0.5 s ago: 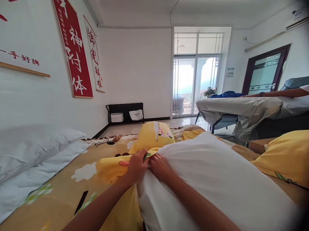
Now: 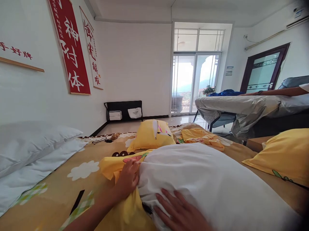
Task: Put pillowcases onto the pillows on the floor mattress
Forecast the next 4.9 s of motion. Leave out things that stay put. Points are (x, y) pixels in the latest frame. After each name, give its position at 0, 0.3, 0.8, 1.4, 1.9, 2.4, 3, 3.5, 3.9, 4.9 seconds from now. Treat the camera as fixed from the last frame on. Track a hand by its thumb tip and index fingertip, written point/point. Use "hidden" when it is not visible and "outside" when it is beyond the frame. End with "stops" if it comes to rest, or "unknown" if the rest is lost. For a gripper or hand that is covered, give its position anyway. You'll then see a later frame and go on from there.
white pillow: (212, 183) (208, 174) (208, 178) (207, 181) (201, 184) (208, 174) (199, 175) (201, 181) (202, 182) (201, 178)
yellow carrot-print pillowcase: (123, 186) (120, 184) (131, 195) (125, 180) (121, 177) (116, 173) (106, 172) (112, 171) (114, 172) (112, 186)
left hand: (137, 177)/(141, 169) (149, 208)/(142, 202) (157, 184)/(149, 186) (158, 205)/(149, 206) (150, 216)/(142, 214) (133, 165)/(138, 156) (147, 156)/(143, 158) (154, 158)/(145, 164) (165, 152)/(162, 160) outside/(142, 221)
right hand: (165, 221)/(153, 212) (164, 183)/(151, 186) unknown

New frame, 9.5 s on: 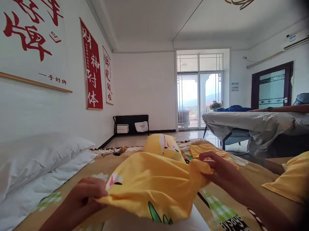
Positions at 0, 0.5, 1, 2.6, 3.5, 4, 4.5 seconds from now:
white pillow: (186, 223) (186, 223) (186, 223) (154, 213) (150, 207) (153, 215) (154, 217)
yellow carrot-print pillowcase: (152, 183) hidden hidden (147, 170) stops

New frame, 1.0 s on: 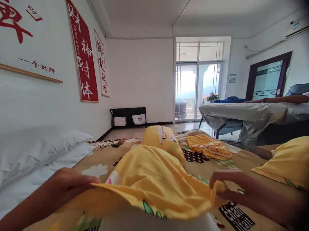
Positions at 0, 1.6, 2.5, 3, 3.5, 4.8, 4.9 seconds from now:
white pillow: (154, 222) (155, 207) (151, 223) (157, 224) (156, 226) (151, 216) (152, 211)

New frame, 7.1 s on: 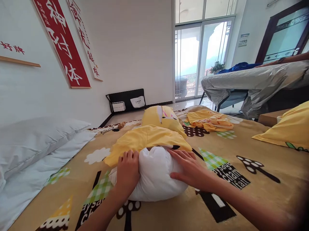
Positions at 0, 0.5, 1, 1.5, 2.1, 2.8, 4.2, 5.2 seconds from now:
white pillow: (154, 173) (153, 170) (153, 167) (153, 166) (156, 168) (155, 169) (157, 174) (168, 145)
yellow carrot-print pillowcase: (147, 139) (147, 139) (147, 139) (146, 135) (141, 136) (146, 136) (141, 144) (222, 102)
left hand: (133, 161)/(137, 159) (138, 157)/(142, 155) (146, 150)/(140, 149) (144, 148)/(140, 147) (150, 151)/(159, 146) (151, 146)/(155, 143) (122, 169)/(125, 172) unknown
right hand: (170, 172)/(166, 152) (166, 161)/(162, 160) unknown

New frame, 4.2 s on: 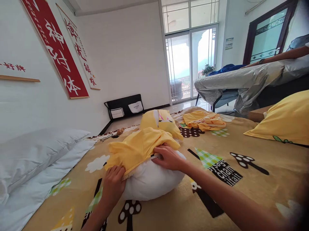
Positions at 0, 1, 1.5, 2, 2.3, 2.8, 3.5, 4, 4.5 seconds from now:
white pillow: (154, 176) (161, 147) (166, 164) (159, 165) (161, 168) (151, 157) (147, 151) (141, 142) (134, 128)
yellow carrot-print pillowcase: (138, 148) (200, 107) (184, 124) (180, 125) (180, 126) (177, 134) (170, 153) (153, 164) (140, 160)
right hand: (155, 160)/(156, 157) (121, 134)/(123, 138) (129, 159)/(126, 159) (150, 179)/(145, 160) (141, 156)/(139, 146) (165, 185)/(150, 170) (170, 172)/(170, 168) (149, 146)/(153, 150) (146, 137)/(149, 142)

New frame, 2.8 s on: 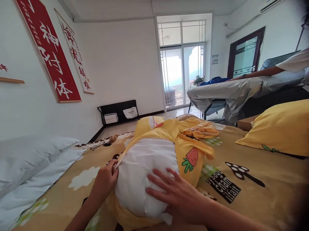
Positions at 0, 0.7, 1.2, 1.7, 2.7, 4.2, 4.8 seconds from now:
white pillow: (146, 172) (142, 164) (136, 154) (129, 139) (121, 147) (107, 150) (106, 165)
yellow carrot-print pillowcase: (174, 144) (167, 167) (150, 183) (134, 178) (144, 190) (140, 190) (138, 191)
left hand: (116, 167)/(119, 164) (137, 204)/(141, 194) (113, 160)/(103, 171) (105, 151)/(100, 162) (96, 167)/(86, 181) (60, 164)/(63, 164) (63, 166)/(66, 168)
right hand: (163, 207)/(146, 189) (168, 190)/(167, 185) (145, 159)/(149, 164) (141, 149)/(144, 154) (159, 147)/(171, 154) (183, 126)/(179, 129) (174, 134)/(172, 137)

